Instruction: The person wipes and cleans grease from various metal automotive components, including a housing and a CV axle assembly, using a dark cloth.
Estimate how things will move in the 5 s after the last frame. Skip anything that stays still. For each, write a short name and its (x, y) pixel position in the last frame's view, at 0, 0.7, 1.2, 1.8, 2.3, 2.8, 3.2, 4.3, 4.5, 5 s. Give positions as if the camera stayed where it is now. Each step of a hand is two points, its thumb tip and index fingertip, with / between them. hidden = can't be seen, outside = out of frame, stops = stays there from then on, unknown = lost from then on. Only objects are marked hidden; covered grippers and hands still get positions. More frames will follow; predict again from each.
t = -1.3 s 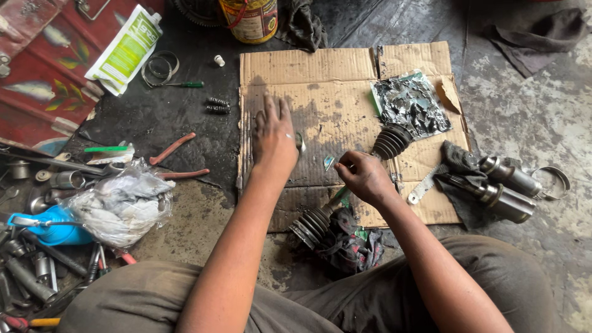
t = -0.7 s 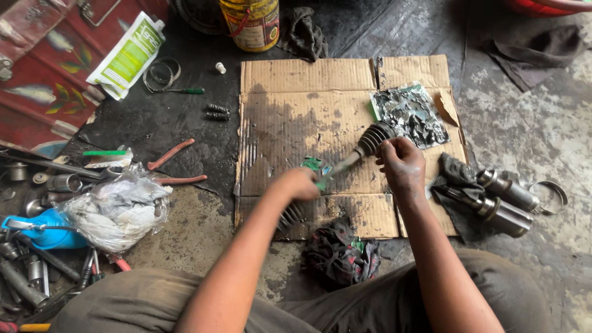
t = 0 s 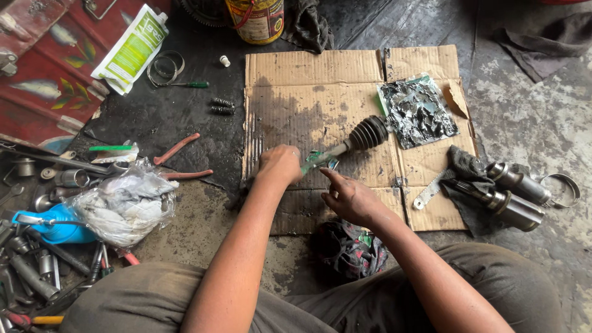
CV axle shaft with black rubber boots: (313, 164) (320, 168) (320, 170) (323, 171) (322, 172) (324, 175) (323, 173) (322, 171) (320, 168) (321, 176)
green and white label strip: (309, 166) (315, 171) (317, 173) hidden hidden (335, 151) (345, 162) (353, 201) stops
left hand: (296, 176)/(293, 172) (309, 184)/(306, 175) (301, 185)/(306, 175) (304, 185)/(304, 176) (301, 187)/(299, 180) (305, 192)/(307, 181) (302, 187)/(307, 180) (304, 179)/(309, 161) (300, 176)/(309, 166) (304, 177)/(309, 183)
right hand: (325, 197)/(321, 167) (325, 182)/(322, 167) (327, 167)/(320, 167) (320, 179)/(318, 175) (328, 178)/(318, 176) (336, 152)/(341, 147) (361, 172)/(355, 172) (328, 171)/(320, 168) (327, 170)/(323, 161) (330, 173)/(325, 172)

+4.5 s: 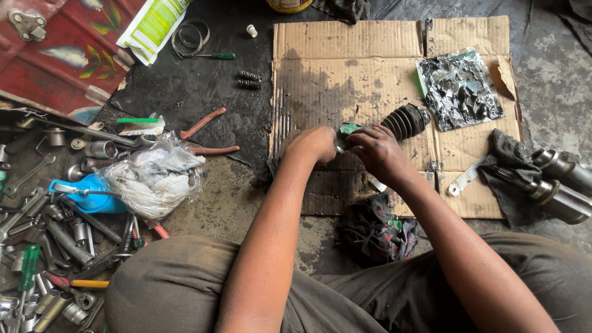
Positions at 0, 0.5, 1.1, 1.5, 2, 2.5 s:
CV axle shaft with black rubber boots: (344, 149) (344, 157) (348, 162) stops
left hand: (321, 157)/(330, 147) (325, 158)/(329, 164) (330, 159)/(333, 154) (327, 164)/(334, 163) (332, 168)/(338, 168) (334, 165)/(334, 168)
right hand: (350, 152)/(347, 142) (353, 155)/(348, 154) (345, 161)/(350, 156) (349, 157)/(347, 154) (351, 167)/(348, 161) (349, 171)/(352, 163)

